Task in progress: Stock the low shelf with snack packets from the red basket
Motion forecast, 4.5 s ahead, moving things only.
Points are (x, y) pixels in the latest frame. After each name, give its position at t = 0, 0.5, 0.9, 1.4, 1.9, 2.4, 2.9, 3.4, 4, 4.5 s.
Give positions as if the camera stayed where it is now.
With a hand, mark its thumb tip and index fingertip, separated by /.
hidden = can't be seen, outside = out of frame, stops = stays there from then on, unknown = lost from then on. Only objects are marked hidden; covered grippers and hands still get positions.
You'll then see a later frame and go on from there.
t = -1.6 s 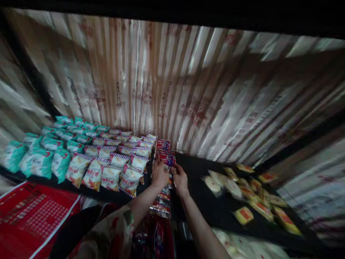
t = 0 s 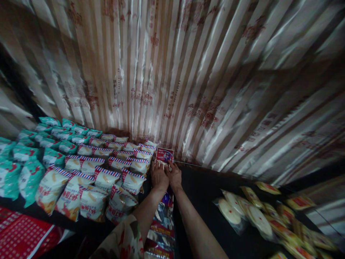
red and silver snack packet: hidden hidden hidden hidden outside outside outside outside outside (168, 191)
left hand: (164, 169)/(163, 164) (169, 194)/(168, 183) outside outside outside outside outside outside outside (159, 203)/(162, 188)
right hand: (167, 166)/(168, 161) (172, 190)/(170, 183) outside outside outside outside outside outside outside (172, 197)/(176, 187)

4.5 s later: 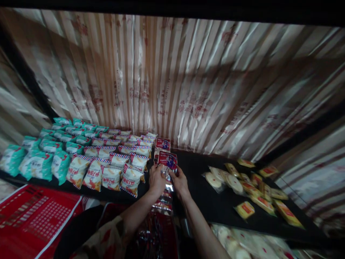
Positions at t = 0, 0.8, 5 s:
red and silver snack packet: (167, 167) (163, 159) (162, 156)
left hand: (161, 175)/(162, 165) (159, 167)/(160, 163) unknown
right hand: (170, 169)/(173, 164) (167, 165)/(169, 160) (158, 245)/(157, 235)

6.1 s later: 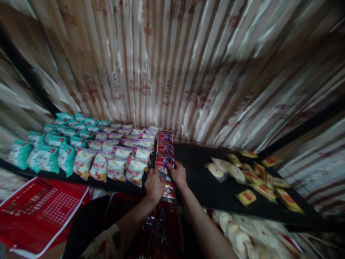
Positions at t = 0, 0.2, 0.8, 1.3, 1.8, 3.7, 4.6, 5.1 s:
red and silver snack packet: hidden hidden hidden hidden hidden (129, 225) (183, 223) (196, 198)
left hand: (159, 178)/(158, 168) (161, 179)/(159, 168) (161, 182)/(160, 172) (162, 182)/(160, 171) (150, 209)/(157, 201) (133, 226)/(134, 225) (167, 224)/(172, 223) (167, 202)/(170, 185)
right hand: (170, 164)/(172, 161) (170, 164)/(173, 161) (171, 164)/(174, 159) (172, 165)/(175, 160) (166, 199)/(164, 191) (140, 219)/(136, 220) (190, 221)/(189, 216) (202, 199)/(201, 199)

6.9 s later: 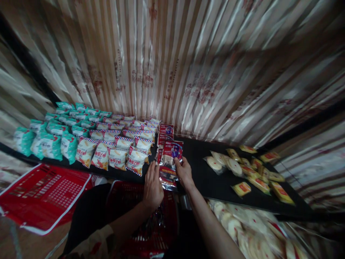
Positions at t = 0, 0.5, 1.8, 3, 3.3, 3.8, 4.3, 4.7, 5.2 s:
red and silver snack packet: (160, 158) hidden (155, 170) stops
red and silver snack packet: (170, 160) (167, 150) (164, 152) stops
red and silver snack packet: hidden hidden hidden (151, 207) (156, 206) (179, 180) (177, 140) (171, 134) (168, 135)
left hand: (157, 180)/(160, 165) (162, 180)/(168, 168) (154, 189)/(161, 185) (152, 216)/(151, 208) (154, 221)/(156, 216) (169, 187)/(170, 182) (172, 159)/(176, 150) (167, 148)/(171, 142) (167, 147)/(169, 142)
right hand: (176, 158)/(176, 158) (171, 155)/(176, 146) (168, 173)/(166, 166) (159, 210)/(155, 211) (165, 208)/(166, 200) (182, 190)/(181, 188) (181, 144)/(181, 145) (175, 137)/(175, 137) (174, 138)/(176, 134)

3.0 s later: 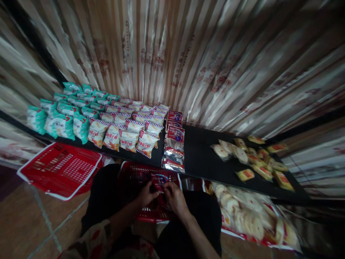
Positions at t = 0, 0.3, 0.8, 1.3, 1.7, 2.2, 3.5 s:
red and silver snack packet: (160, 186) (167, 184) (190, 163) (189, 126) (181, 120) (178, 121) (178, 118)
left hand: (160, 193)/(159, 186) (165, 196)/(165, 192) (180, 168)/(180, 164) (182, 144)/(187, 136) (177, 134)/(182, 129) (177, 134)/(178, 128) (180, 131)/(180, 125)
right hand: (168, 188)/(164, 189) (176, 186)/(176, 180) (194, 172)/(191, 171) (192, 130)/(191, 132) (185, 124)/(184, 124) (185, 124)/(186, 121) (183, 124)/(184, 120)

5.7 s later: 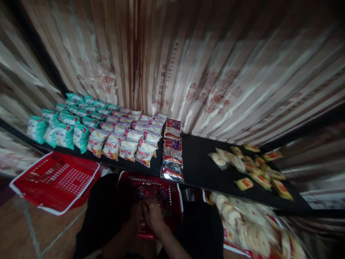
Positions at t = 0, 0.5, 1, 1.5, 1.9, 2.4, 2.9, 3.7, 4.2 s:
red and silver snack packet: hidden (150, 214) (163, 191) (174, 173) (179, 150) (176, 137) (175, 134) (173, 132) (172, 133)
right hand: (146, 206)/(141, 203) (148, 222)/(146, 200) (171, 199)/(163, 192) (183, 178)/(177, 178) (188, 152)/(185, 151) (184, 140)/(183, 138) (180, 138)/(179, 134) (171, 135)/(171, 130) (175, 134)/(174, 129)

